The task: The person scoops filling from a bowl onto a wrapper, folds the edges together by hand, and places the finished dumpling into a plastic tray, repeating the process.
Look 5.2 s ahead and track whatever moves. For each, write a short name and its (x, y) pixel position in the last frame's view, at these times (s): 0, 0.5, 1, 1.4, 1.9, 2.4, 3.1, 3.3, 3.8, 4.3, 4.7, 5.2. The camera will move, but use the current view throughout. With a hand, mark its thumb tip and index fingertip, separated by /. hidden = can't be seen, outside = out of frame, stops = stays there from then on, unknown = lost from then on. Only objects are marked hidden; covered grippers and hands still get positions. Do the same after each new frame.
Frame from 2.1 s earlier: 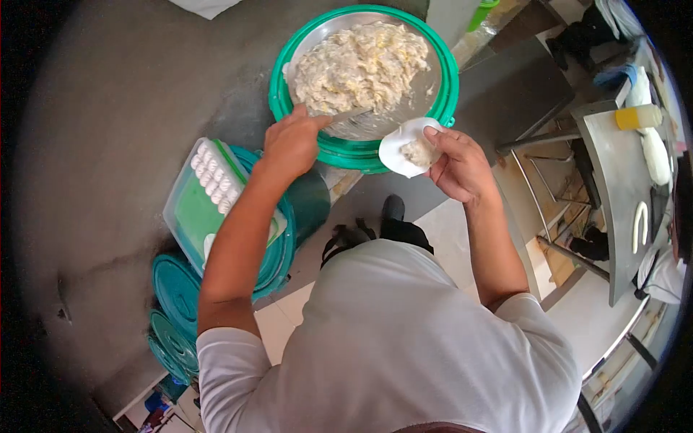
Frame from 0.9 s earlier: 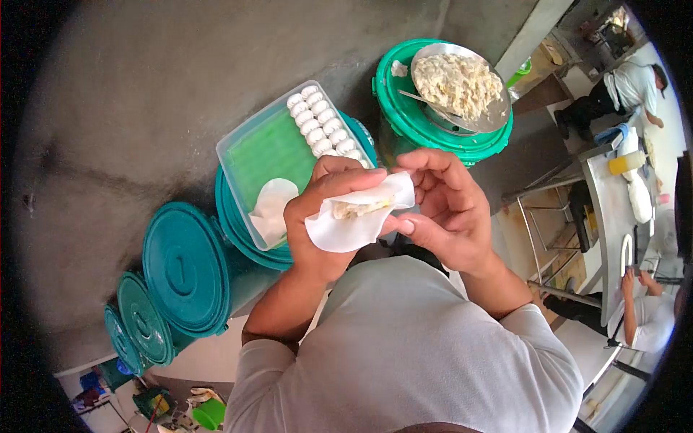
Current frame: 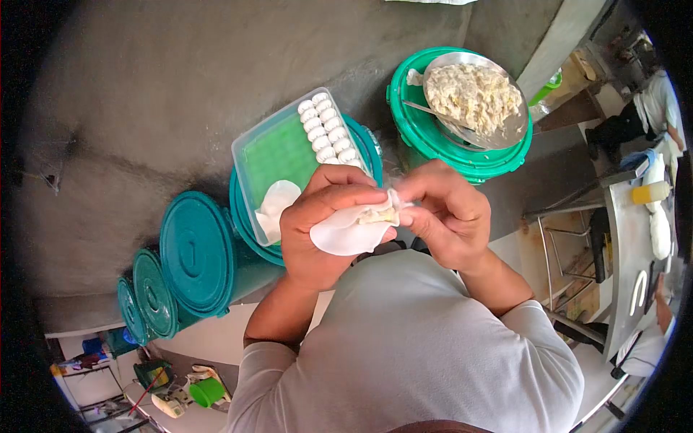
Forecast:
white dumpling wrapper with filling: (360, 224) (369, 213) (359, 212) (358, 204) (365, 198) (369, 196) (379, 199) (380, 196) (391, 191) (376, 176) (338, 187) (318, 192)
left hand: (392, 230)/(381, 191) (397, 227)/(390, 184) (380, 229)/(374, 186) (372, 221)/(365, 180) (372, 215)/(369, 180) (370, 209)/(369, 179) (372, 200)/(362, 177) (371, 197)/(363, 178) (379, 182)/(375, 170) (358, 170)/(373, 155) (339, 194)/(337, 165) (319, 199)/(320, 177)
right hand: (402, 212)/(400, 197) (411, 200)/(408, 186) (392, 204)/(390, 192) (387, 206)/(387, 194) (389, 196)/(389, 184) (384, 199)/(386, 186) (386, 202)/(390, 187) (390, 193)/(392, 183) (395, 185)/(395, 176) (393, 180)/(393, 161) (346, 176)/(358, 183) (326, 179)/(335, 192)

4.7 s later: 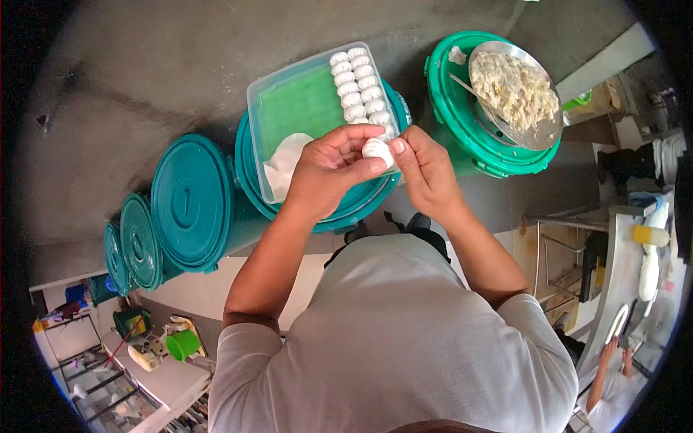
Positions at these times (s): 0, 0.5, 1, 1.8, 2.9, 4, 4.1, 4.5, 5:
white dumpling wrapper with filling: (378, 153) (362, 152) (330, 114) (357, 142) (371, 144) stops
left hand: (381, 161)/(383, 127) (354, 162)/(358, 137) (326, 123)/(321, 98) (352, 149)/(352, 131) (272, 139)/(255, 128) (286, 147)/(292, 132) stops
right hand: (393, 142)/(400, 153) (365, 140)/(371, 157) (362, 101)/(366, 99) (369, 121)/(365, 71) (302, 129)/(303, 120) (293, 145)/(303, 135) (298, 145)/(305, 136) (300, 148)/(303, 137) (308, 145)/(312, 135)

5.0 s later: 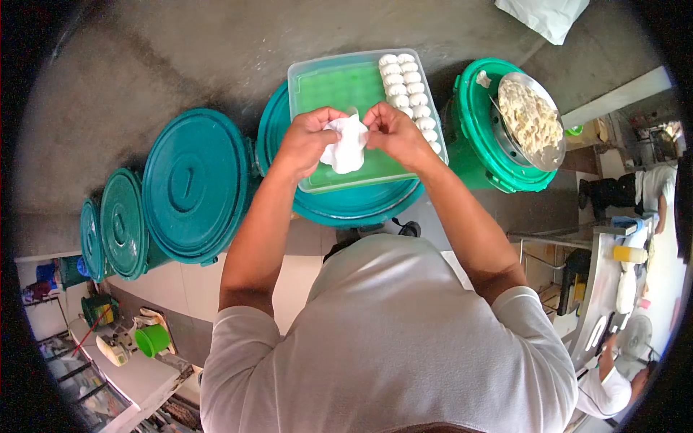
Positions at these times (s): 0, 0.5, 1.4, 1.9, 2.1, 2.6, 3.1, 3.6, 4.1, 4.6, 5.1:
metal spatula: (499, 110) (499, 110) (518, 130) (538, 127) (545, 126) (532, 139) (532, 137) (522, 138) (528, 159) (535, 179) (513, 143)
white dumpling wrapper with filling: (349, 143) (371, 125) (552, 193) (557, 194) (559, 198) (548, 206) (532, 220) (555, 201) (551, 185) (553, 187) (548, 192)
left hand: (340, 134)/(349, 119) (323, 130)/(333, 112) (505, 116)/(507, 110) (527, 133)/(533, 135) (536, 121)/(542, 120) (531, 129)/(534, 132) (533, 126)/(536, 130) (526, 131)/(531, 132) (532, 147)/(536, 151) (539, 166)/(545, 167) (530, 133)/(531, 136)
right hand: (361, 136)/(366, 126) (390, 120)/(382, 106) (577, 196)/(562, 179) (573, 196)/(559, 184) (575, 203)/(563, 191) (559, 203)/(549, 199) (538, 212)/(531, 213) (568, 197)/(558, 193) (564, 181)/(554, 175) (568, 184)/(557, 175) (561, 185)/(552, 180)

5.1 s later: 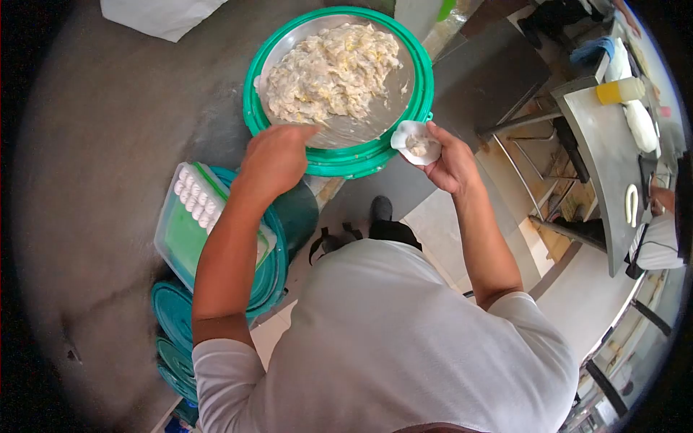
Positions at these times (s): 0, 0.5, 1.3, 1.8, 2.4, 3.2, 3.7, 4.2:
metal spatula: (328, 130) (319, 129) (370, 146) (373, 164) (312, 114) stops
white dumpling wrapper with filling: (417, 143) (410, 145) (408, 146) (404, 155) (378, 149) (209, 311) (183, 355) (200, 370)
left hand: (300, 138)/(315, 126) (294, 151)/(309, 134) (326, 164)/(343, 152) (320, 172)/(344, 159) (322, 142)/(320, 119) (234, 324)/(195, 278) (195, 364)/(174, 348) (220, 372)/(195, 357)
right hand: (432, 118)/(415, 121) (426, 121)/(407, 125) (427, 121)/(405, 123) (428, 123)/(400, 129) (392, 125)/(373, 124) (239, 316)/(210, 271) (202, 360)/(188, 352) (204, 368)/(197, 363)

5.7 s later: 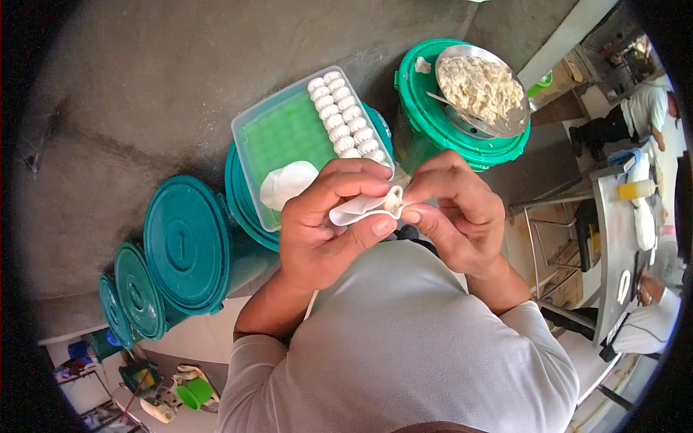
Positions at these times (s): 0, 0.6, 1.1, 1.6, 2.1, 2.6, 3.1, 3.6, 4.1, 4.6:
white dumpling wrapper with filling: (368, 207) (374, 202) (377, 196) (382, 194) (388, 193) (395, 188) (413, 173) (383, 154) (348, 160) (311, 144)
left hand: (391, 224)/(382, 185) (386, 219)/(380, 180) (387, 216)/(380, 180) (378, 202)/(372, 177) (377, 195)/(374, 176) (383, 181)/(379, 172) (401, 164)/(401, 154) (375, 144)/(385, 130) (354, 167)/(353, 142) (315, 151)/(307, 130)
right hand: (407, 212)/(405, 194) (399, 207)/(400, 192) (397, 203)/(400, 190) (397, 194)/(399, 173) (397, 192)/(402, 178) (399, 186)/(401, 167) (419, 165)/(418, 150) (399, 165)/(389, 138) (359, 146)/(366, 159) (351, 124)/(363, 112)

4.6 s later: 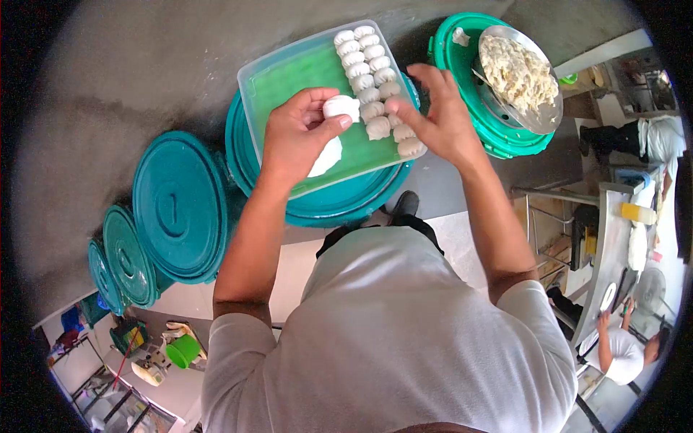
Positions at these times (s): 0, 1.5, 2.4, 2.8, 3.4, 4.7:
white dumpling wrapper with filling: (341, 108) (382, 141) (382, 141) hidden hidden hidden
stack of white dumpling wrappers: (325, 157) (325, 157) (279, 149) (287, 143) (283, 148) (346, 125)
round white dumpling wrapper: hidden hidden hidden (306, 128) (304, 134) (538, 139)
left hand: (347, 118)/(338, 91) (381, 148)/(361, 115) (287, 139)/(289, 120) (301, 135)/(306, 116) (297, 137)/(302, 122) (487, 97)/(500, 76)
right hand: (395, 93)/(406, 80) (401, 95)/(404, 65) (301, 111)/(305, 104) (305, 132)/(319, 120) (309, 138)/(312, 126) (572, 141)/(549, 119)

